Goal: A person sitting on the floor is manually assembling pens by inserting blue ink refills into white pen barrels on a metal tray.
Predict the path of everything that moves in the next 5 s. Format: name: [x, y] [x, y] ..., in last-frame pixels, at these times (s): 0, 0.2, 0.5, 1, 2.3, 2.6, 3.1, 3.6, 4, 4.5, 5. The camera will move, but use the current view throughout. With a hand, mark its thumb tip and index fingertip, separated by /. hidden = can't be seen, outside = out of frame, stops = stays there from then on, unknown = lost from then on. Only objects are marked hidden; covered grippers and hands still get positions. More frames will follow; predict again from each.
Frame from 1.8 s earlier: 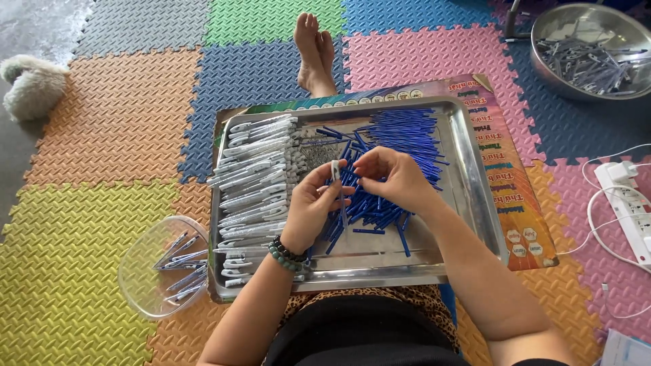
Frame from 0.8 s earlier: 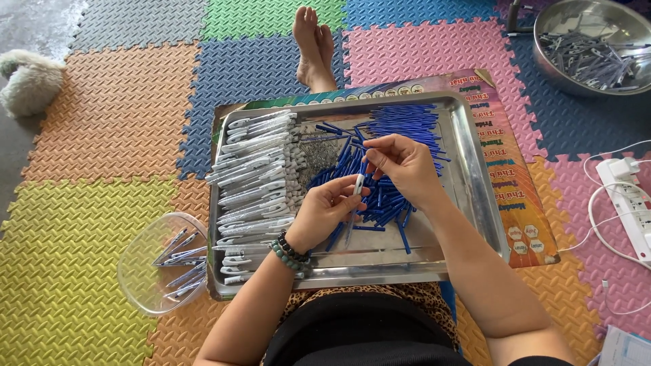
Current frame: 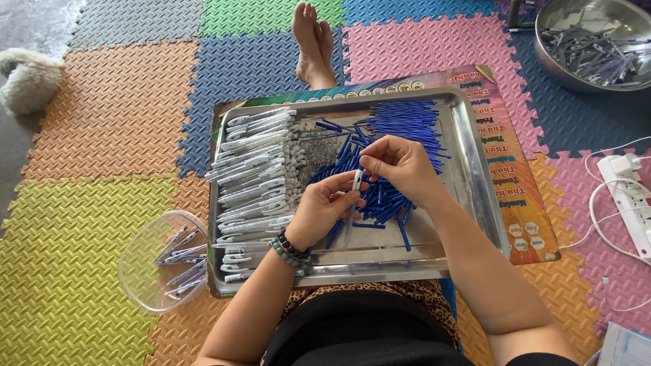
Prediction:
white and clear pen barrel: [353, 199] [354, 199] [356, 188] [357, 189] [361, 192] [363, 197] [360, 193] [285, 163] [128, 215] [145, 267] hidden
short blue pen plunger: [361, 166] [361, 165] [370, 154] hidden hidden hidden hidden hidden hidden hidden hidden
left hand: [356, 193]/[358, 171] [356, 192]/[358, 170] [354, 197]/[359, 181] [355, 197]/[358, 183] [360, 202]/[365, 188] [362, 204]/[366, 189] [358, 200]/[362, 186] [290, 180]/[293, 158] [139, 227]/[126, 215] [246, 250]/[243, 239] [254, 230]/[257, 224]
right hand: [364, 160]/[365, 154] [366, 159]/[363, 158] [375, 146]/[373, 148] [371, 149]/[374, 155] [376, 151]/[374, 155] [376, 154]/[380, 161] [375, 149]/[382, 158] [387, 129]/[382, 130] [347, 135]/[344, 132] [339, 139]/[342, 136] [343, 143]/[349, 138]

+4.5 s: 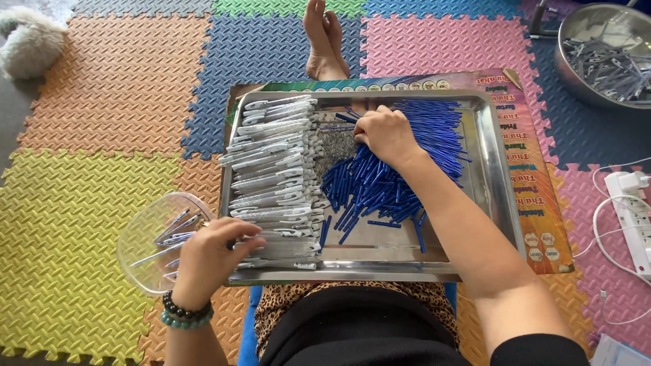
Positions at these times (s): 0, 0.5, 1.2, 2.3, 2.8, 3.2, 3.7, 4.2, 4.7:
thin blue ink refill: hidden hidden hidden hidden hidden [351, 124] [392, 127] [385, 140] hidden
left hand: [261, 243]/[258, 232] [270, 223]/[273, 217] [282, 202]/[282, 191] [368, 192]/[370, 171] [362, 187]/[354, 152] [363, 190]/[361, 158] [369, 194]/[369, 167] [370, 195]/[371, 168] [369, 193]/[365, 160]
right hand: [358, 136]/[361, 133] [360, 140]/[366, 136] [394, 157]/[388, 156] [389, 148]/[385, 153] [360, 133]/[361, 128] [373, 131]/[369, 127] [383, 160]/[407, 94] [380, 167]/[396, 106] [399, 150]/[397, 150]

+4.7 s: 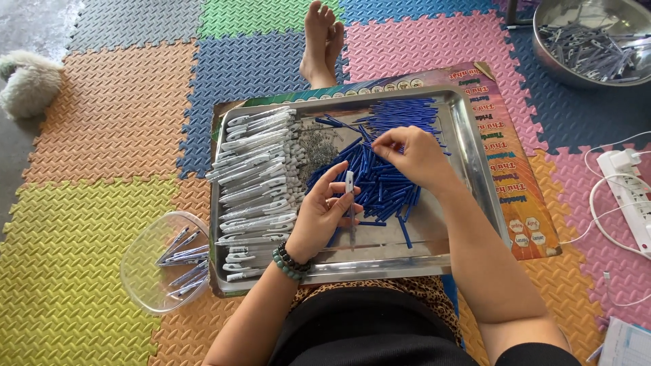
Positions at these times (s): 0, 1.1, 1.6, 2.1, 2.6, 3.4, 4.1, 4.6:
white and clear pen barrel: [351, 204] [354, 210] [356, 210] [355, 200] [360, 193] [361, 193] [196, 158] hidden
left hand: [349, 194]/[344, 162] [356, 200]/[355, 174] [357, 200]/[357, 175] [352, 194]/[355, 177] [354, 202]/[359, 188] [356, 205]/[360, 189] [215, 189]/[206, 171] [163, 240]/[152, 230]
right hand: [377, 149]/[374, 149] [367, 159]/[363, 148] [364, 157]/[363, 150] [362, 163]/[360, 162] [371, 150]/[372, 152] [372, 151]/[372, 153] [368, 146]/[369, 144] [342, 135]/[344, 135]

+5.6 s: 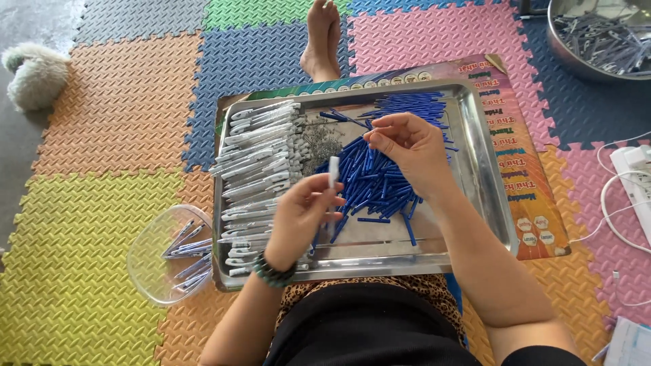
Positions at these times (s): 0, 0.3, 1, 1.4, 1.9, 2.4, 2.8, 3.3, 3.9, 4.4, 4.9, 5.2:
white and clear pen barrel: [332, 191] [350, 189] [347, 190] [346, 190] [346, 191] [342, 190] [343, 190] [343, 189] [345, 190] stops
thin blue ink refill: hidden hidden hidden hidden hidden hidden hidden [374, 125] [387, 142] [387, 142] [365, 152] [366, 159]
left hand: [330, 190]/[332, 176] [349, 187]/[354, 174] [345, 190]/[350, 175] [344, 188]/[349, 175] [345, 189]/[350, 177] [342, 186]/[345, 172] [342, 187]/[344, 173] [343, 186]/[344, 171] [343, 186]/[346, 173] [347, 188]/[349, 175] [349, 191]/[351, 178] [350, 193]/[352, 180]
right hand: [371, 138]/[372, 122] [361, 149]/[362, 135] [359, 154]/[358, 147] [358, 157]/[357, 152] [358, 157]/[357, 153] [370, 137]/[368, 133] [378, 139]/[380, 136] [388, 124]/[385, 124] [399, 149]/[401, 146] [400, 147]/[402, 144] [373, 147]/[372, 144] [374, 149]/[368, 147]

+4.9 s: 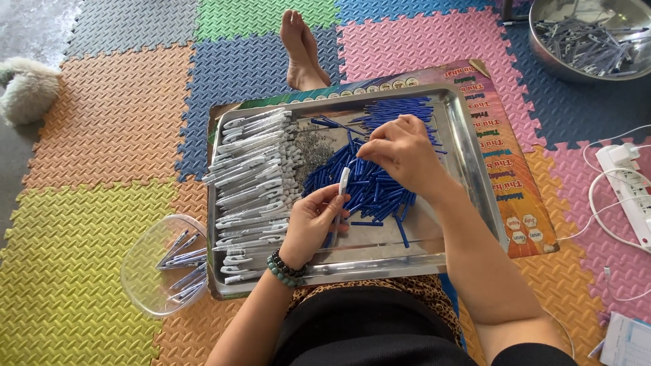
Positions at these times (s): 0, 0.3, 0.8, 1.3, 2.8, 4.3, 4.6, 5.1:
right hand: [363, 155]/[361, 152] [363, 156]/[358, 155] [363, 156]/[354, 162] [361, 171]/[356, 169] [380, 171]/[376, 147] [355, 158]/[355, 160] [355, 165]/[355, 167] [354, 165]/[359, 168]

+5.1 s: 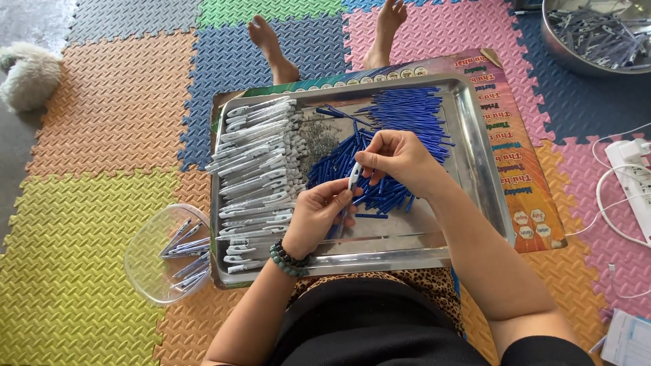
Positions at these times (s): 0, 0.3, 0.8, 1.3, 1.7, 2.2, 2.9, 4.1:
white and clear pen barrel: [348, 194] [348, 194] [348, 196] [349, 197] [351, 197] [202, 183] hidden hidden
left hand: [346, 195]/[350, 180] [346, 195]/[351, 180] [349, 197]/[354, 181] [350, 196]/[355, 182] [350, 198]/[354, 184] [202, 194]/[205, 178] [224, 248]/[220, 233] [333, 186]/[341, 171]
right hand: [359, 157]/[365, 160] [360, 157]/[361, 158] [359, 158]/[369, 162] [358, 156]/[363, 157] [361, 157]/[366, 160] [382, 121]/[383, 116] [336, 125]/[338, 125] [379, 131]/[381, 117]

